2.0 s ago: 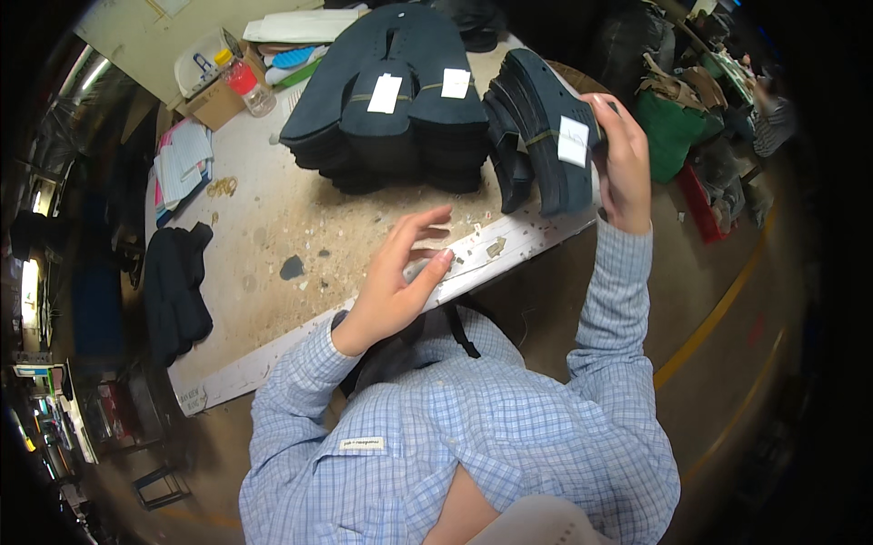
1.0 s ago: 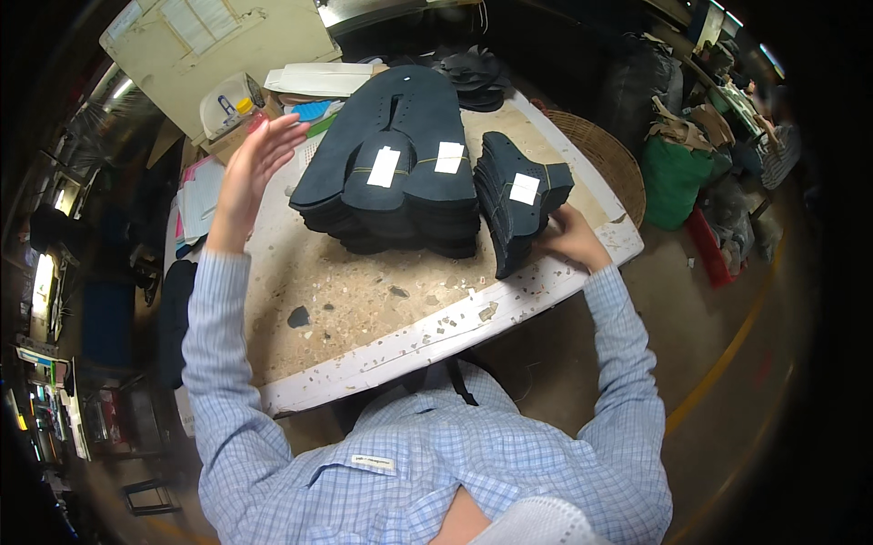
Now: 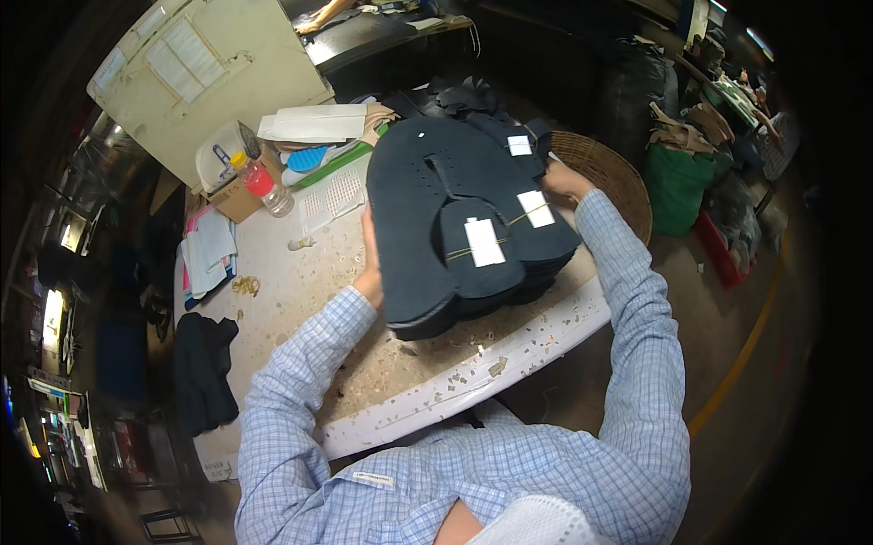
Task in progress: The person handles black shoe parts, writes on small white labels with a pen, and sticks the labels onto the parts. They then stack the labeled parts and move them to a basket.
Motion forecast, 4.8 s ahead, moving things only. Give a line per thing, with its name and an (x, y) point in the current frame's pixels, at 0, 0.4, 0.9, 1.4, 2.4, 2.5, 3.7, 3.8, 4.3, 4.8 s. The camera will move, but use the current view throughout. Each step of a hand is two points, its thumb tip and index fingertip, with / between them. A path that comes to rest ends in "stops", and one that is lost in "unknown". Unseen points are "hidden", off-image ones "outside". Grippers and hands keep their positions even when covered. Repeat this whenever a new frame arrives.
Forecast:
small banded stack of black shoe parts: (522, 146) (581, 154) (585, 152) (576, 145) hidden hidden hidden hidden hidden hidden
large stack of black shoe uppers with white labels: (461, 221) (539, 244) (540, 240) (540, 231) (525, 239) stops
white lined notebook: (209, 255) (209, 255) (209, 255) (209, 255) (209, 255) (209, 255) (200, 251) (191, 248) (168, 315) (157, 449)
left hand: (369, 201)/(416, 200) (444, 227)/(488, 227) (454, 163)/(473, 168) (464, 290)/(486, 262) outside outside (225, 449)/(218, 440) (226, 449)/(219, 443) (221, 448)/(204, 441) (206, 457)/(156, 452)
right hand: (532, 190)/(522, 164) (593, 179)/(583, 176) (593, 164)/(581, 145) (605, 159)/(583, 149) (343, 417)/(313, 419) (329, 407)/(301, 407) (231, 270)/(209, 253) (215, 255)/(211, 242) (166, 300)/(178, 280) (159, 434)/(162, 422)

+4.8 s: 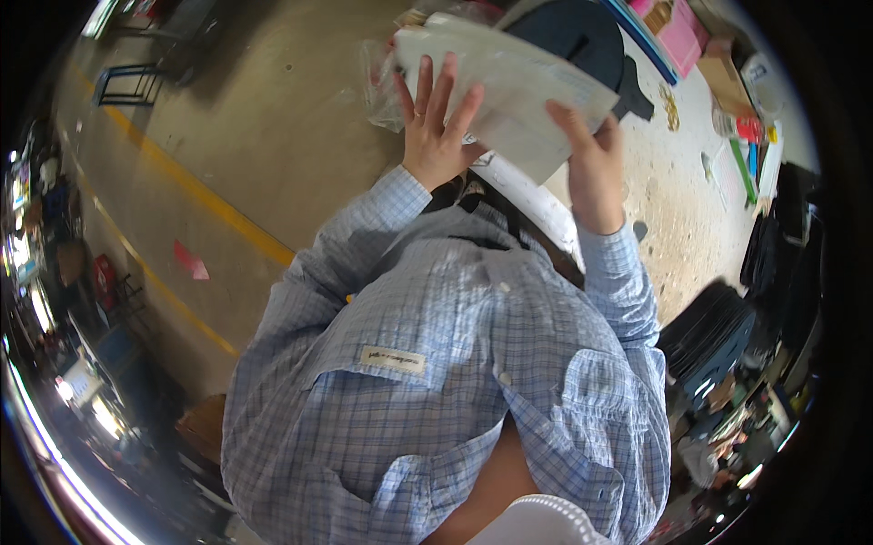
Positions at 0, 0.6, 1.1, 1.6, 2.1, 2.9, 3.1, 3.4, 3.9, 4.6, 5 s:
white lined notebook: (502, 93) (174, 233) (142, 271) (111, 271) (87, 258) (81, 279) (78, 282) (68, 283) (77, 311) (80, 344) (84, 347)
left hand: (493, 135)/(480, 83) (205, 227)/(174, 227) (147, 272)/(150, 269) (115, 270)/(121, 272) (88, 258)/(92, 259) (84, 279)/(87, 280) (80, 283)/(83, 283) (69, 284)/(72, 285) (79, 311)/(82, 312) (84, 345)/(86, 347) (87, 349)/(90, 353)
right hand: (551, 103)/(553, 86) (161, 227)/(156, 198) (91, 251)/(84, 256) unknown

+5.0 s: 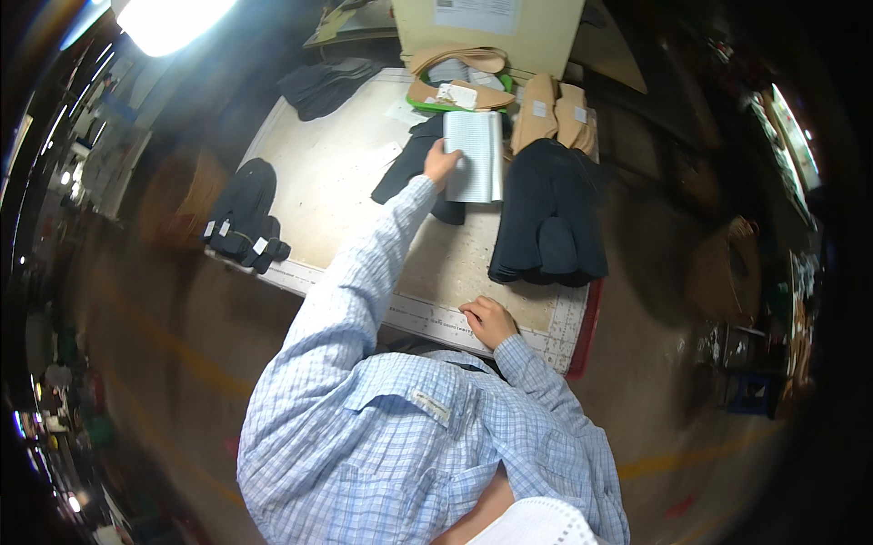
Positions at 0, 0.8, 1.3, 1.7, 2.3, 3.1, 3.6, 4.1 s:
loose pile of black shoe parts: (325, 87) (328, 92) (328, 92) (325, 112) (317, 185) (322, 198) stops
black U-shaped shoe part: hidden hidden hidden hidden hidden (314, 171) (282, 152) (396, 181)
left hand: (458, 153)/(448, 140) (297, 126)/(304, 127) (311, 124)/(313, 126) (320, 152)/(324, 152) (323, 232)/(326, 225) (320, 211)/(308, 186) (238, 126)/(244, 101) (349, 133)/(360, 117)
right hand: (468, 315)/(464, 311) (432, 277)/(429, 273) (433, 280)/(430, 275) (435, 273)/(432, 270) (431, 267)/(428, 264) (456, 323)/(455, 321) (499, 379)/(506, 375) (510, 376)/(517, 379)

